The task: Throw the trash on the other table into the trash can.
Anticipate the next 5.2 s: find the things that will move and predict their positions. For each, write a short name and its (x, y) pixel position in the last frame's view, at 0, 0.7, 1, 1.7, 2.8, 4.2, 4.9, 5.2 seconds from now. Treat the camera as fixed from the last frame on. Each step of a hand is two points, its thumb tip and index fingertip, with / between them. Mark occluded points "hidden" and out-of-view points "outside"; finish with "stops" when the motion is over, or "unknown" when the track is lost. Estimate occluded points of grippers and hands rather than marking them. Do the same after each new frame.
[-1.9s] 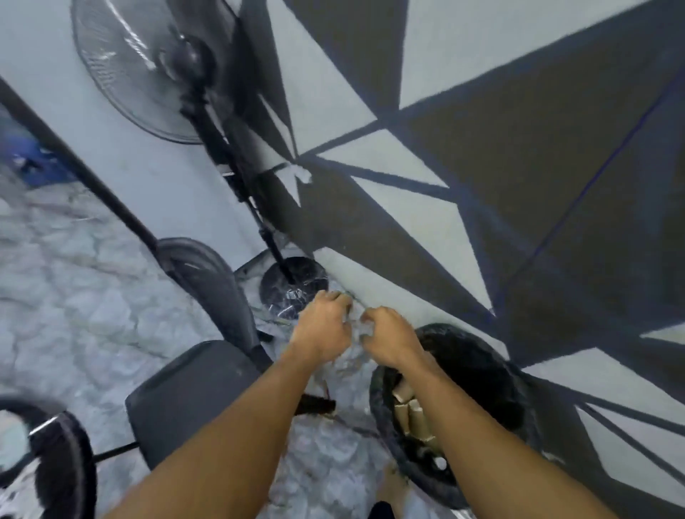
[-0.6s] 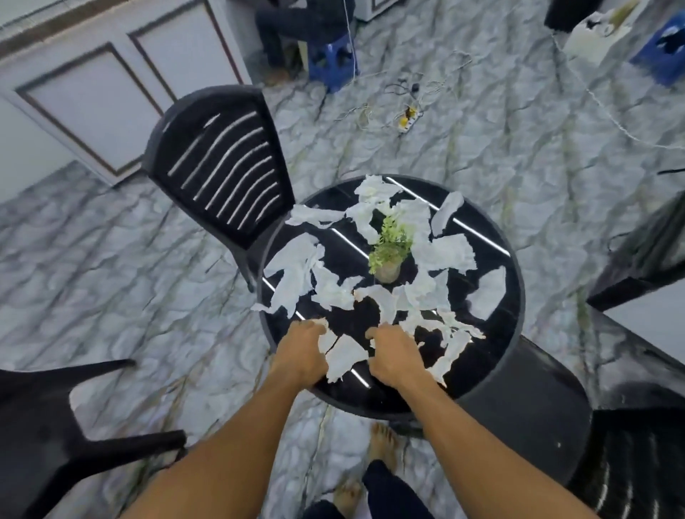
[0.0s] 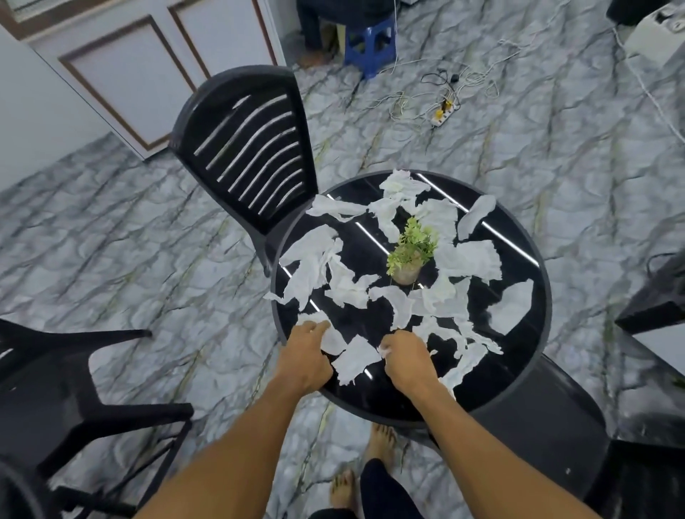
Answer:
large wad of white tissue scraps: (326, 336) (354, 289) (361, 307) (320, 267) (314, 250) (336, 255) (386, 324) (438, 350)
small wad of white tissue scraps: (356, 358) (367, 356) (379, 322) (353, 292) (328, 257) (353, 259) (408, 342) (453, 381)
left hand: (319, 355)/(327, 325) (339, 310)/(353, 304) (344, 318)/(358, 303) (302, 280)/(315, 263) (298, 260)/(310, 252) (318, 257)/(324, 257) (374, 327)/(381, 313) (415, 353)/(444, 329)
right hand: (399, 359)/(384, 356) (387, 363)/(381, 367) (393, 327)/(384, 324) (367, 299)/(359, 287) (333, 258)/(335, 253) (361, 278)/(356, 275) (393, 345)/(401, 338) (445, 391)/(459, 369)

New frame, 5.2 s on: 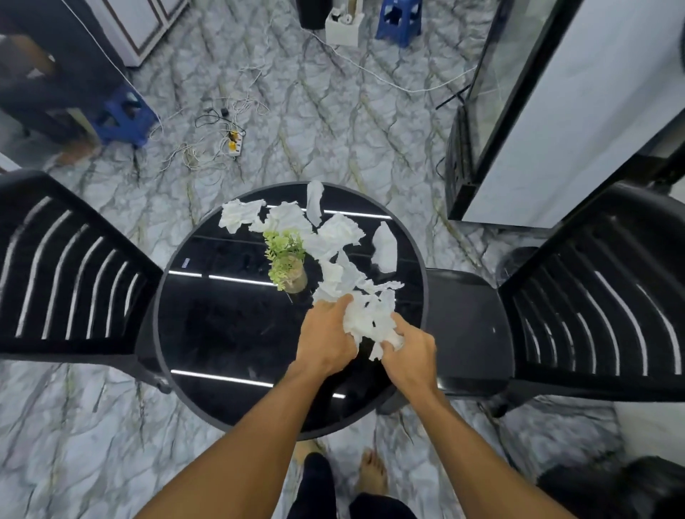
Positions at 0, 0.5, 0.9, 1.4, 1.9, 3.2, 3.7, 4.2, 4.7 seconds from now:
large wad of white tissue scraps: (361, 317) (365, 330) (354, 332) (382, 308) (654, 464) outside outside outside outside
small wad of white tissue scraps: (386, 330) (393, 321) (381, 334) (425, 322) outside outside outside outside outside
left hand: (346, 334)/(353, 298) (347, 340)/(353, 331) (337, 340)/(342, 336) (371, 315)/(352, 309) (595, 439)/(593, 432) outside outside outside outside
right hand: (387, 342)/(384, 318) (394, 345)/(382, 344) (387, 342)/(381, 335) (430, 330)/(427, 332) (661, 515)/(656, 500) outside outside outside outside

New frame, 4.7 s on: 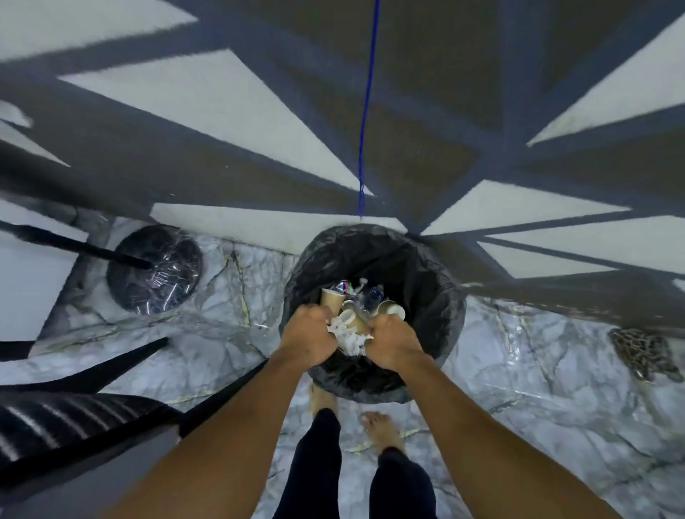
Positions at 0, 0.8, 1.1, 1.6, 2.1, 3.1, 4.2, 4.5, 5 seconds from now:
left hand: (327, 336)/(332, 319) outside outside outside outside outside outside outside outside
right hand: (368, 342)/(367, 331) outside outside outside outside outside outside outside outside

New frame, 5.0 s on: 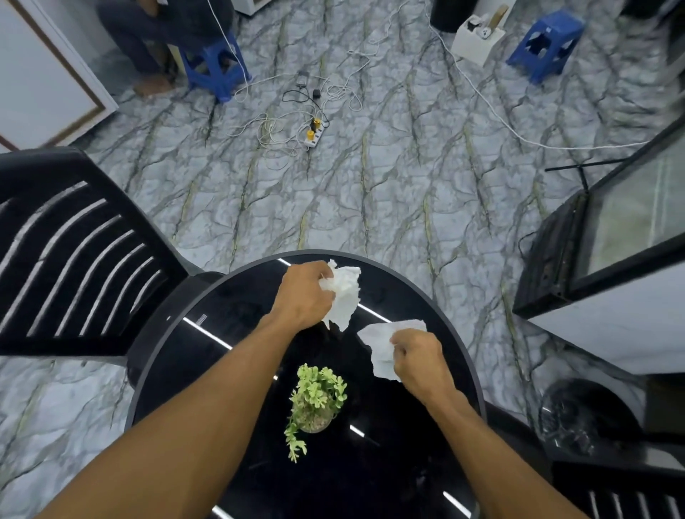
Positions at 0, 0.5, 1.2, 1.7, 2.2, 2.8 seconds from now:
crumpled bunch of white tissues: (342, 293) (395, 312) (581, 443) outside hidden outside
bunch of torn white tissues: (385, 342) (407, 344) (634, 436) outside hidden outside
left hand: (328, 293)/(331, 279) (384, 311)/(386, 292) (574, 449)/(572, 414) outside unknown
right hand: (406, 350)/(395, 355) (429, 366)/(415, 346) (669, 494)/(668, 480) outside unknown

